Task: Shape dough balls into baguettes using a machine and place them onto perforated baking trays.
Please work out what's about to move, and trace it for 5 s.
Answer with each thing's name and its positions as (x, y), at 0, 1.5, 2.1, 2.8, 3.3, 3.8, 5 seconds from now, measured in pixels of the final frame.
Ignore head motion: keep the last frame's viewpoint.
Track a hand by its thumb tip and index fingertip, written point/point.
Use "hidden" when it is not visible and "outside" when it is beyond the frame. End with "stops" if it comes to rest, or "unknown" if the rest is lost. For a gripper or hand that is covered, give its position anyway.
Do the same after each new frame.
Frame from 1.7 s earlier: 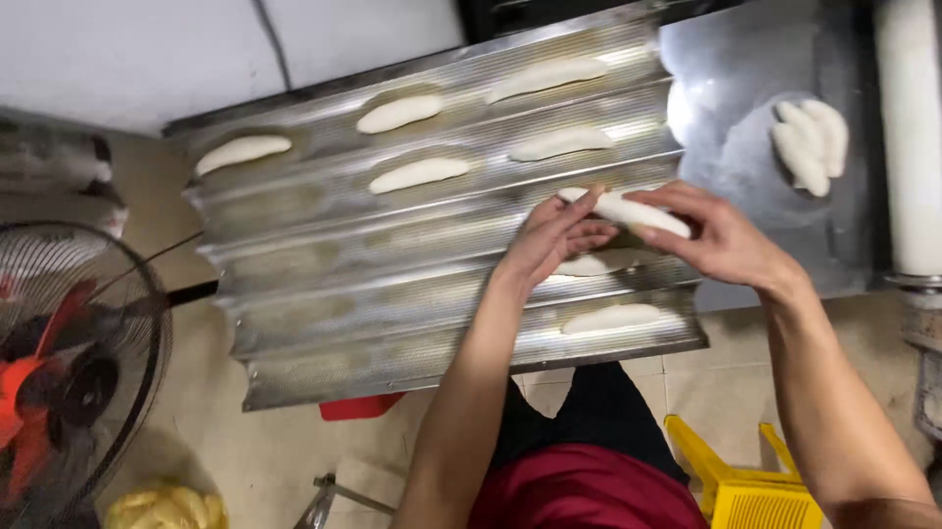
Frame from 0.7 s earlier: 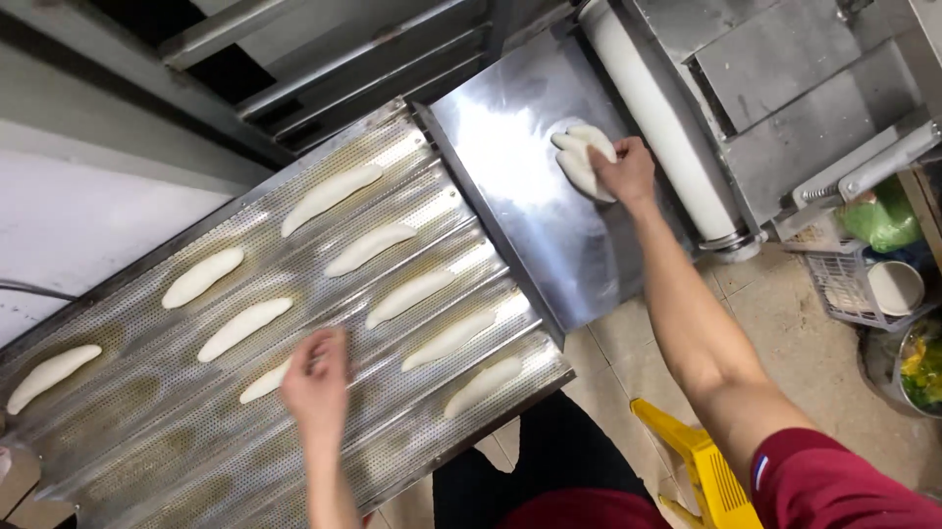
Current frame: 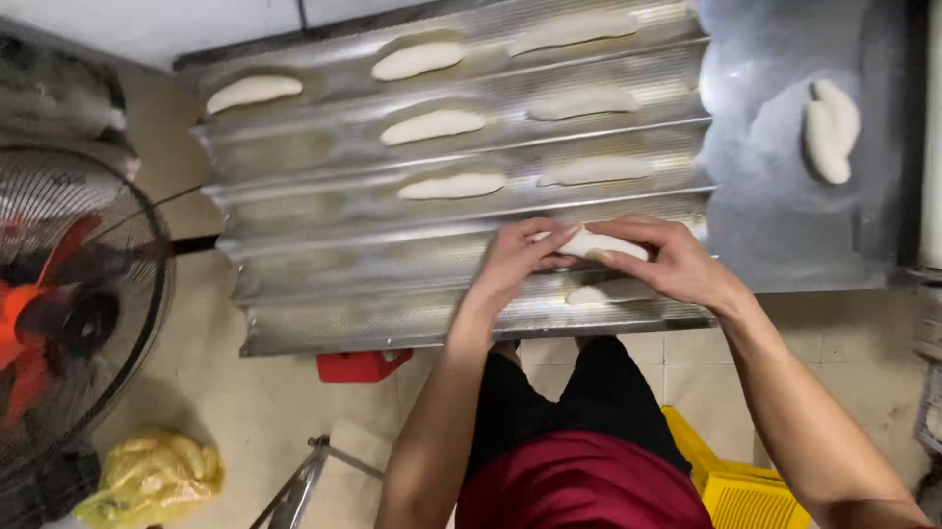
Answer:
shaped dough log: (592, 244) (464, 244) (464, 244) (464, 244) (464, 244) (464, 244) hidden
shaped dough log: (840, 113) (922, 127) (462, 306) (459, 303) (459, 303) (459, 303) hidden
shaped dough log: (823, 144) (823, 144) (823, 144) (815, 136) (415, 168) (262, 142) hidden
left hand: (566, 228)/(572, 224) (742, 231)/(730, 205) (439, 298)/(438, 296) (615, 214)/(606, 202) (390, 161)/(398, 156) (239, 137)/(209, 145) outside
right hand: (606, 256)/(594, 226) (920, 153)/(941, 118) (489, 323)/(485, 302) (824, 149)/(817, 146) (424, 181)/(424, 150) (300, 138)/(298, 120) outside

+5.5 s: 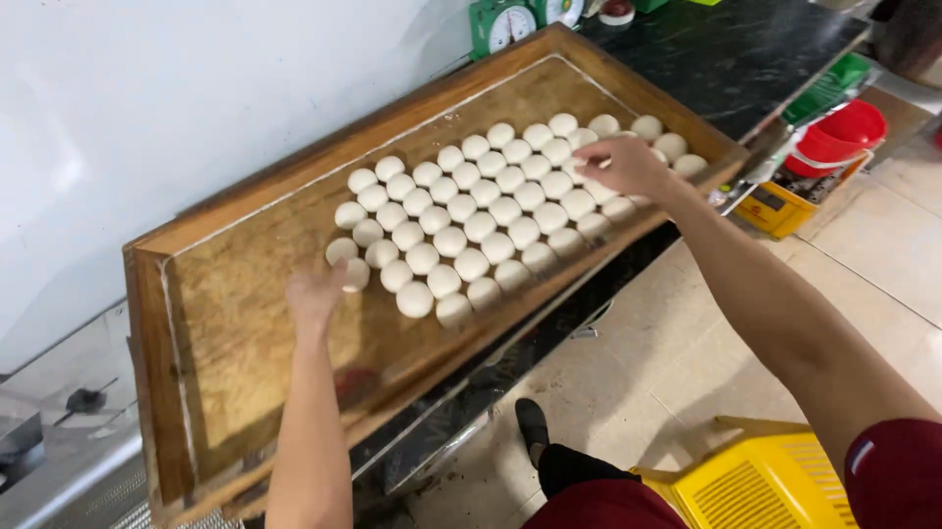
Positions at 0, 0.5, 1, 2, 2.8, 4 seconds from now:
round dough ball: (353, 275) (355, 281) (254, 353) (21, 517) outside hidden
round dough ball: (341, 253) (341, 253) (346, 252) outside hidden hidden
round dough ball: (603, 128) (567, 133) hidden hidden hidden hidden
round dough ball: (362, 181) (362, 181) (362, 181) hidden hidden (319, 184)
left hand: (346, 262)/(321, 275) (352, 278)/(328, 270) (359, 256)/(348, 251) outside outside (337, 192)/(322, 183)
right hand: (576, 171)/(575, 156) (574, 144)/(565, 121) (567, 129)/(557, 125) outside outside (380, 182)/(383, 168)

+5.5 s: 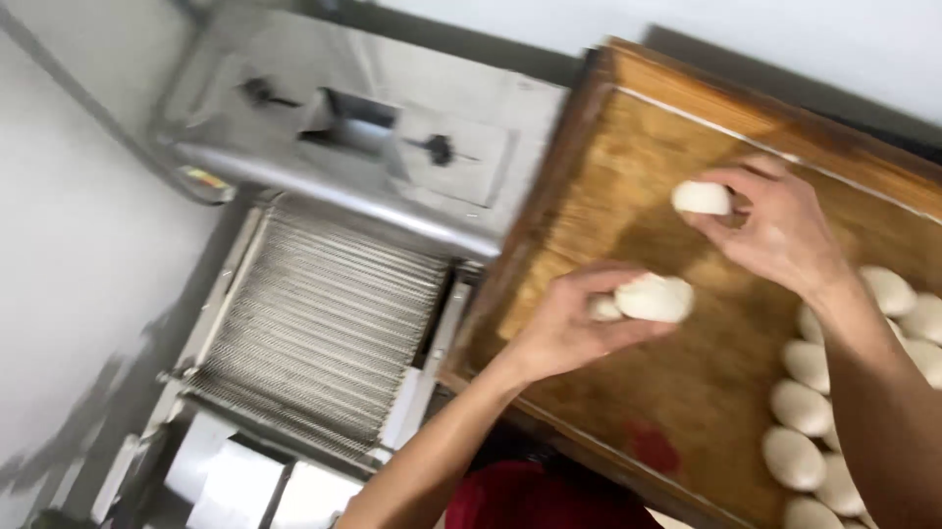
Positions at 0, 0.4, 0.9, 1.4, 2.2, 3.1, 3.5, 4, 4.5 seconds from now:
round dough ball: (605, 307) (349, 283) (376, 200) (358, 182) hidden hidden hidden hidden hidden
round dough ball: (702, 198) (343, 134) hidden hidden hidden hidden hidden hidden hidden
round dough ball: (653, 298) (349, 236) (357, 153) hidden hidden hidden hidden hidden hidden
left hand: (654, 333)/(650, 285) (331, 236)/(357, 219) (317, 167)/(355, 151) (292, 185)/(338, 155) (238, 454)/(281, 405) outside outside outside outside
right hand: (694, 225)/(699, 185) (344, 146)/(341, 123) (351, 153)/(350, 128) (361, 176)/(360, 156) (466, 214)/(452, 182) outside outside outside outside

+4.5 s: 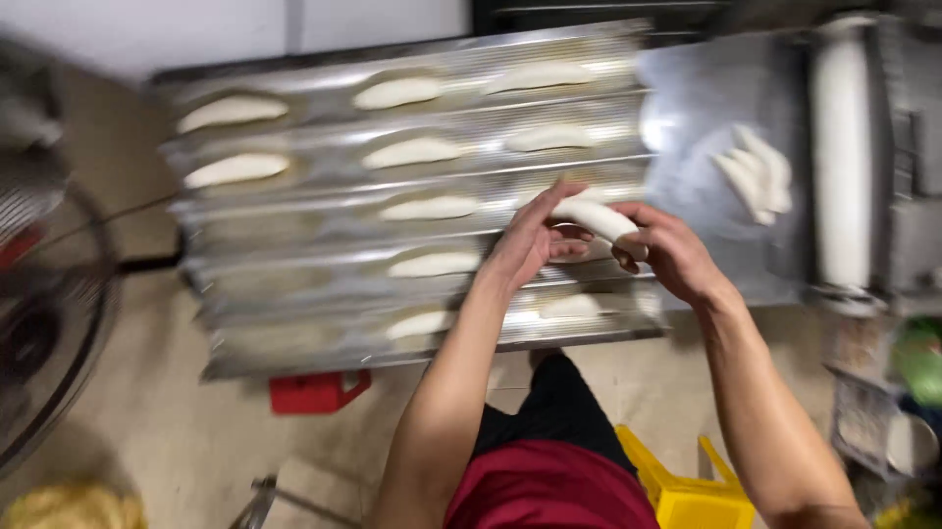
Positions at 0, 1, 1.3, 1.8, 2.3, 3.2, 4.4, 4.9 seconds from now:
shaped dough log: (596, 220) (273, 225) (253, 231) stops
shaped dough log: hidden (834, 155) (788, 178) (779, 176) (782, 158) (425, 277) (261, 282) (261, 282)
shaped dough log: hidden hidden hidden hidden hidden hidden (789, 172) (634, 250)
left hand: (554, 196)/(574, 196) (255, 234)/(246, 236) (520, 236)/(516, 227) (663, 261)/(658, 253) (711, 266)/(707, 259) (421, 284)/(428, 252) (438, 260)/(434, 247) (604, 257)/(595, 226)
right hand: (628, 239)/(601, 218) (695, 200)/(697, 196) (806, 186)/(804, 199) (794, 173)/(790, 189) (773, 159)/(786, 163) (467, 269)/(451, 253) (778, 194)/(806, 179) (655, 274)/(643, 245)

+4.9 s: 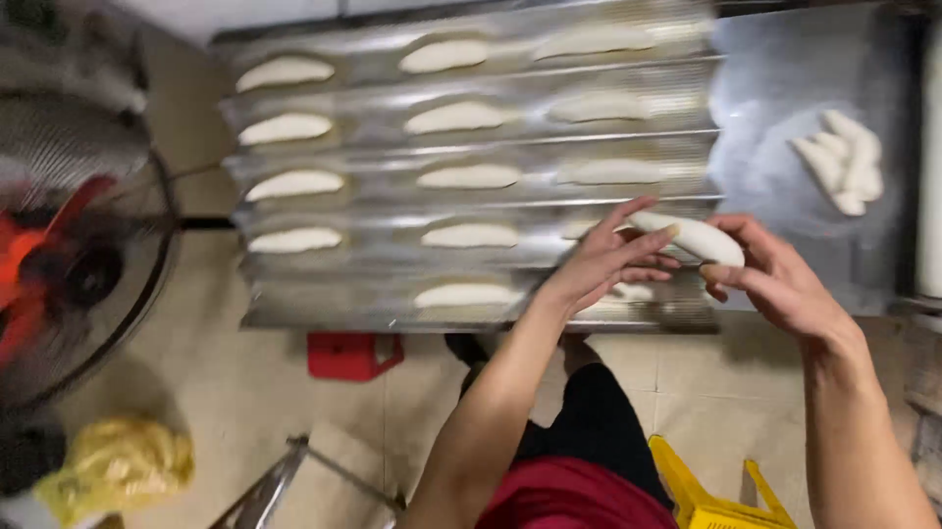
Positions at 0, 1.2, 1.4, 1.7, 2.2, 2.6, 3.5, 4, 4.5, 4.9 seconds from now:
shaped dough log: (686, 237) (412, 243) (412, 243) hidden hidden hidden hidden hidden hidden hidden
perforated baguette tray: hidden outside outside outside outside outside (472, 220) (494, 187) stops
shaped dough log: hidden hidden hidden hidden hidden hidden hidden (840, 160) (892, 109) (651, 56)
left hand: (650, 242)/(643, 210) (363, 392)/(371, 381) (378, 463)/(390, 442) outside outside outside (343, 330)/(332, 342) (552, 222)/(527, 202) (860, 95)/(823, 91) (634, 40)/(636, 46)
right hand: (708, 266)/(698, 233) (396, 342)/(392, 324) (412, 367)/(408, 350) (263, 419)/(263, 394) (312, 493)/(315, 472) (554, 391)/(551, 374) (754, 203)/(741, 207) (836, 184)/(859, 181) outside/(932, 94) (699, 68)/(694, 36)

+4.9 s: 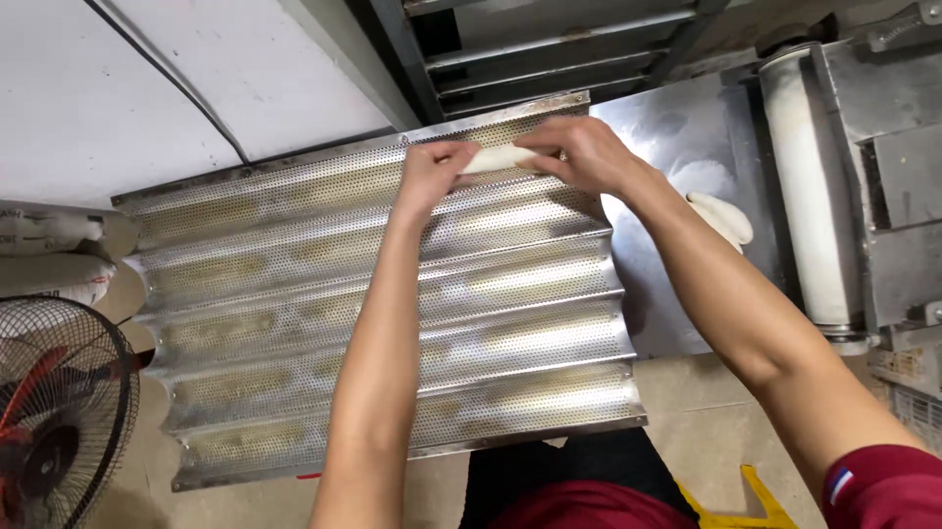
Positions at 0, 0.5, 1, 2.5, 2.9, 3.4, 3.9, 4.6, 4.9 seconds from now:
shaped dough log: (724, 215) (724, 212) (762, 195) (519, 204) (519, 211) (519, 211) (519, 211) (519, 211) hidden
shaped dough log: (712, 229) (712, 229) (712, 229) (712, 229) (716, 210) (692, 260) (557, 279) (823, 461) hidden
left hand: (477, 150)/(483, 151) (493, 156)/(481, 160) (675, 172)/(669, 170) (488, 211)/(471, 204) (521, 222)/(512, 212) (653, 254)/(629, 224) (523, 261)/(507, 264) outside outside
right hand: (531, 169)/(520, 144) (723, 219)/(743, 214) (753, 210)/(756, 172) (565, 200)/(569, 184) (715, 222)/(727, 203) (718, 255)/(688, 242) (590, 279)/(585, 250) outside outside

